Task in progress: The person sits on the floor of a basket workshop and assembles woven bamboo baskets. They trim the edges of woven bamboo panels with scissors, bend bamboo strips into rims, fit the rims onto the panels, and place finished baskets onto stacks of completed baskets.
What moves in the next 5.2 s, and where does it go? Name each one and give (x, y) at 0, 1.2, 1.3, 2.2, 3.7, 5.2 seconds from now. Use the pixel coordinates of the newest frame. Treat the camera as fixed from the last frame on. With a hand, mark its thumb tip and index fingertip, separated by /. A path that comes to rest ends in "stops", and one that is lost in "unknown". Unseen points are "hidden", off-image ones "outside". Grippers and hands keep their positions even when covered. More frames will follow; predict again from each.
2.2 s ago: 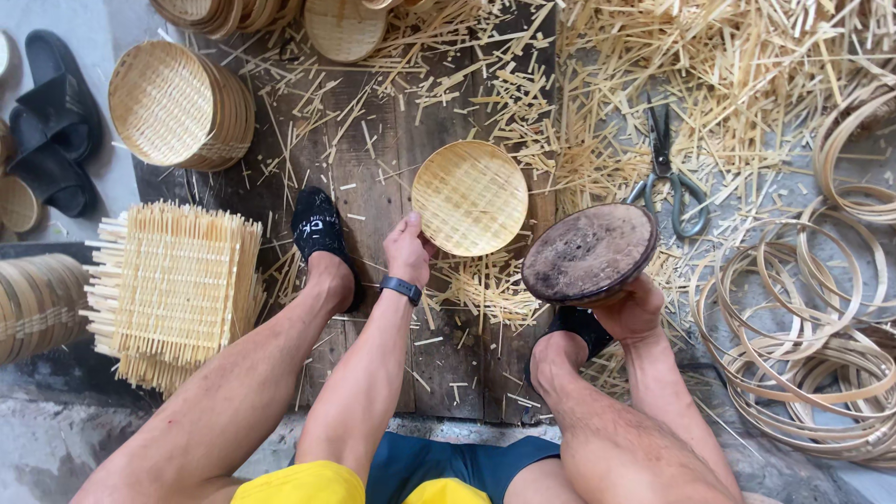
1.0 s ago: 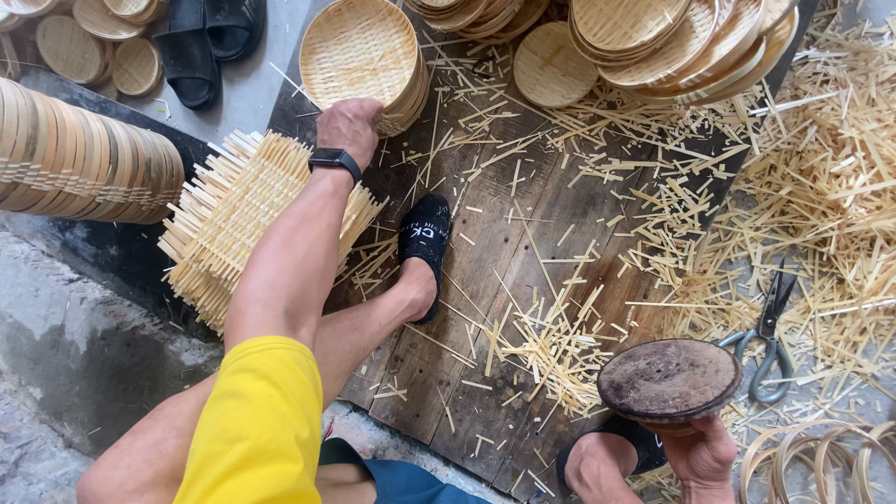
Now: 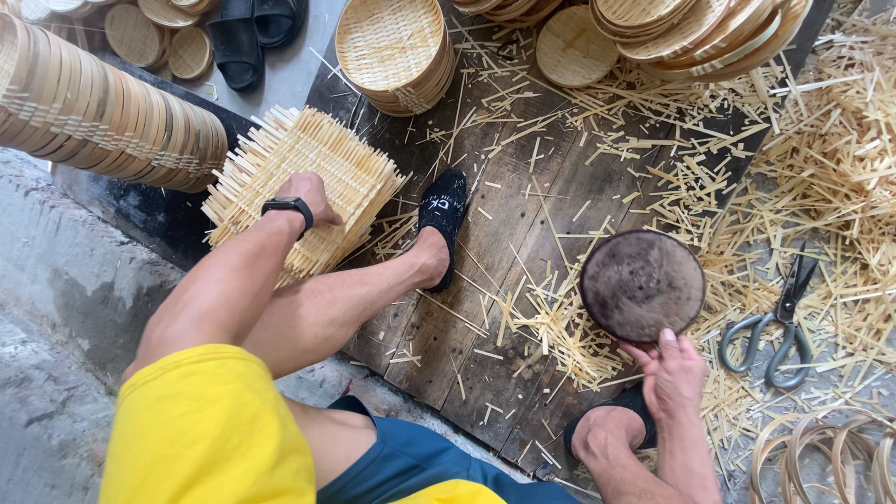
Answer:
woven bamboo panel: (301, 182) (638, 290) (632, 291) stops
thin bamboo hoop: hidden hidden hidden hidden outside (642, 294)
left hand: (340, 222)/(312, 208) (586, 356)/(617, 332) (580, 308)/(579, 271) (534, 243)/(507, 205) outside/(863, 460) (617, 209)/(609, 225)
right hand: (669, 332)/(662, 319) (660, 321)/(666, 309) (654, 321)/(664, 309) (890, 490)/outside outside (718, 327)/(722, 318)

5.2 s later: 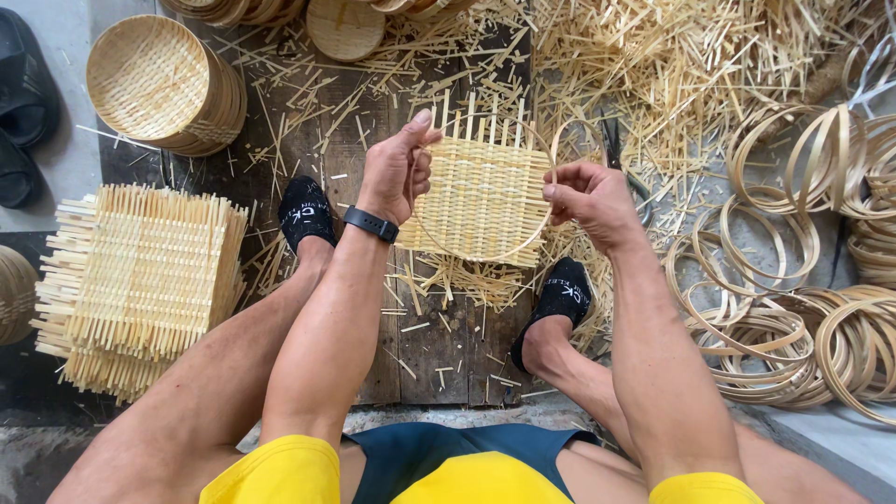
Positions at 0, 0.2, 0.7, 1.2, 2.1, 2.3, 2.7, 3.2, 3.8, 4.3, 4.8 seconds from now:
thin bamboo hoop: (483, 189) (479, 201) (472, 204) (474, 206) (477, 207) (487, 209) (481, 211) (479, 217) (475, 218) (475, 212) (479, 212)
left hand: (426, 128)/(428, 146) (429, 170)/(425, 162) (422, 188)/(417, 179) (423, 191)/(419, 184) (435, 179)/(425, 169) (490, 158)/(487, 149) (484, 154)/(483, 155) (482, 160)/(474, 169) (482, 160)/(470, 170) (443, 137)/(437, 172) (472, 164)/(457, 177)
right hand: (548, 185)/(549, 178) (534, 198)/(541, 191) (524, 209)/(530, 202) (528, 207)/(532, 204) (497, 208)/(521, 176) (458, 258)/(460, 195) (471, 228)/(473, 196) (497, 162)/(495, 162) (507, 154)/(503, 192) (507, 142)/(509, 168) (559, 126)/(551, 143)

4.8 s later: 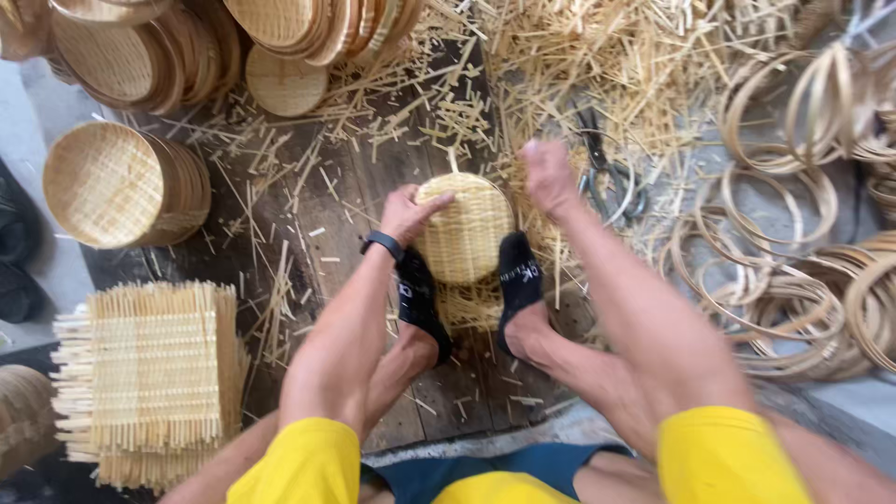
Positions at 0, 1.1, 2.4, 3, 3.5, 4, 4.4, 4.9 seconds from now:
dark round wooden mold: hidden (456, 205) (468, 223) (477, 232) (478, 233) (471, 235) stops
woven bamboo panel: (463, 228) (402, 215) (424, 218) (432, 224) (431, 222) (428, 216) (429, 207) (417, 225)
large metal scissors: (599, 165) (599, 165) (565, 226) (559, 254) (554, 227) (559, 213) (538, 205) (576, 220)
left hand: (445, 183)/(435, 196) (481, 214)/(449, 165) (493, 258)/(483, 206) (502, 263)/(500, 214) (504, 261)/(476, 204) (488, 270)/(480, 208) (485, 275)/(474, 210) (477, 278)/(490, 230)
right hand: (526, 130)/(522, 145) (598, 218)/(620, 194) (553, 253)/(593, 228) (543, 271)/(552, 293) (569, 244)/(589, 237) (574, 213)/(589, 213) (557, 205)/(568, 205) (551, 238)/(562, 252)

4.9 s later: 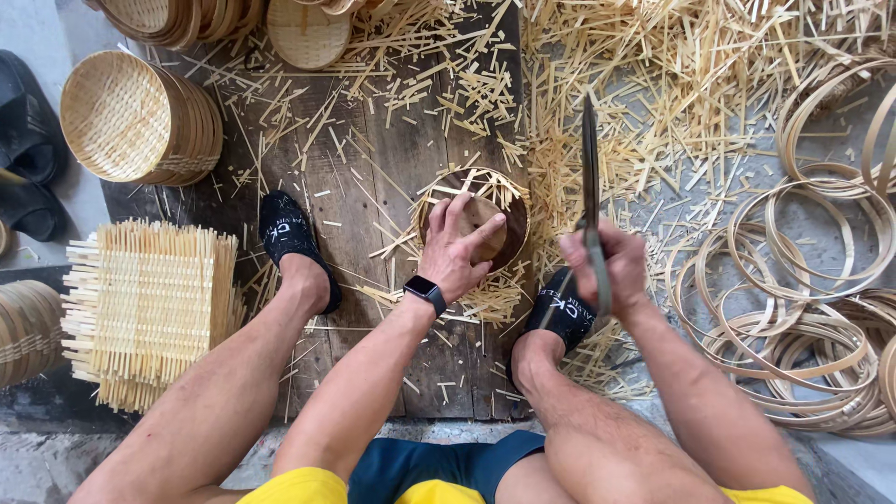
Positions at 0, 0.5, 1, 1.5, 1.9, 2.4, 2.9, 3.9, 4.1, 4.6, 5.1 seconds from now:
large metal scissors: (591, 224) (596, 233) (582, 228) (581, 213) (571, 206) (568, 198) (553, 195) (572, 200) (565, 203) (551, 204) (552, 201)
left hand: (483, 267)/(502, 219) (506, 257)/(492, 193) (524, 256)/(490, 192) (512, 264)/(504, 194) (522, 254)/(488, 191) (510, 262)/(501, 195) (477, 280)/(516, 224) (495, 267)/(485, 189) (498, 262)/(490, 191) (494, 265)/(498, 198) (472, 273)/(514, 221)
right hand: (564, 239)/(575, 255) (584, 256)/(611, 248) (602, 239)/(616, 234) (589, 227)/(616, 212) (583, 221)/(608, 207) (581, 222)/(609, 202) (580, 213)/(599, 198) (594, 207)/(611, 211) (574, 226)/(604, 204) (578, 216)/(597, 204) (574, 208)/(593, 205)

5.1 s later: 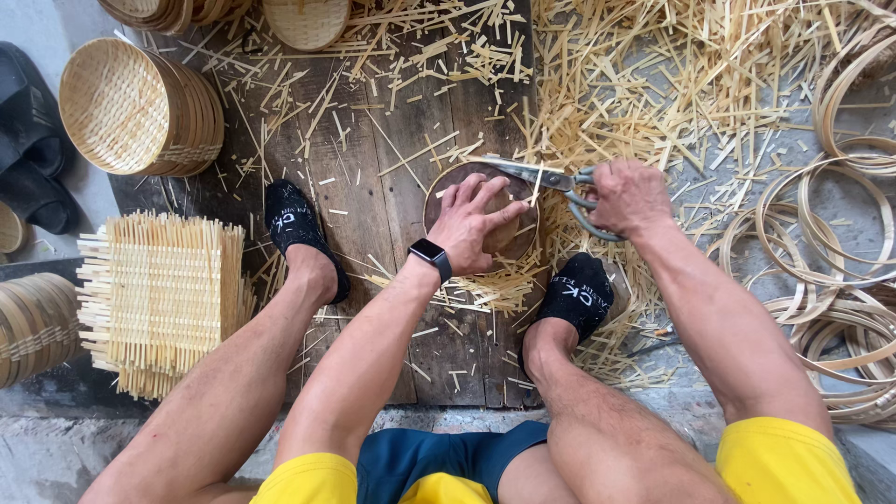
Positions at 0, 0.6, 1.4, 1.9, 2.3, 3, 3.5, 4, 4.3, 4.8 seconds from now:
dark round wooden mold: (483, 216) (503, 230) (514, 233) (510, 215) (506, 202) (505, 228) (490, 211) (527, 181) (526, 167) (577, 219)
woven bamboo panel: hidden hidden hidden hidden hidden (506, 206) (488, 190) (512, 164) (515, 144) (424, 185)
large metal scissors: (567, 182) (637, 153) stops
left hand: (483, 259)/(526, 205) (491, 194)/(485, 171) (473, 223)/(457, 214) (481, 250)/(481, 246) (467, 237)/(463, 215) (493, 227)/(496, 201) (473, 211)/(468, 180) (508, 195)/(497, 157) (508, 166)/(498, 141) (378, 133)/(375, 141)
right hand: (589, 189)/(610, 185) (550, 201)/(557, 175) (559, 238)/(559, 239) (549, 248)/(547, 247) (565, 221)/(577, 200) (534, 217)/(520, 193) (538, 189)/(530, 174) (508, 221)/(532, 186) (503, 202)/(543, 162) (613, 234)/(597, 231)

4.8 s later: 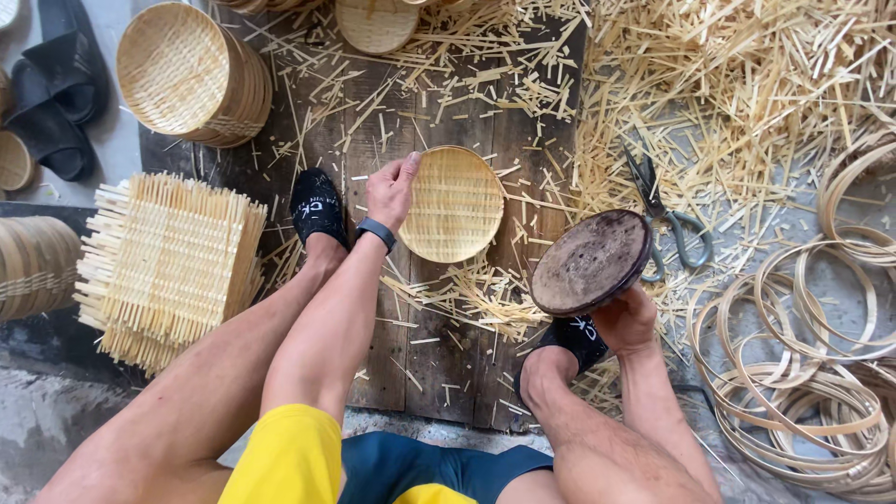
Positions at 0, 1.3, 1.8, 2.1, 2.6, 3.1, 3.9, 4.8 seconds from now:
dark round wooden mold: (591, 262) (553, 241) (539, 227) (506, 201) (506, 201) hidden hidden hidden
woven bamboo panel: (449, 204) (181, 53) (169, 46) (184, 72) stops
woven bamboo panel: (171, 263) (171, 263) (171, 263) (169, 235) (63, 202) (498, 209) (490, 230) (496, 232)
left hand: (418, 149)/(410, 155) (216, 123)/(219, 93) (216, 130)/(179, 89) (259, 259)/(202, 232) (75, 185)/(64, 179) (488, 290)/(507, 256) (432, 228)/(424, 215) (357, 182)/(327, 161)
right hand: (622, 282)/(607, 276) (609, 259)/(585, 274) (576, 253)/(559, 259) (528, 258)/(516, 276) (546, 261)/(532, 266) (558, 226)/(557, 211) (668, 248)/(680, 252) (865, 258)/(858, 249)

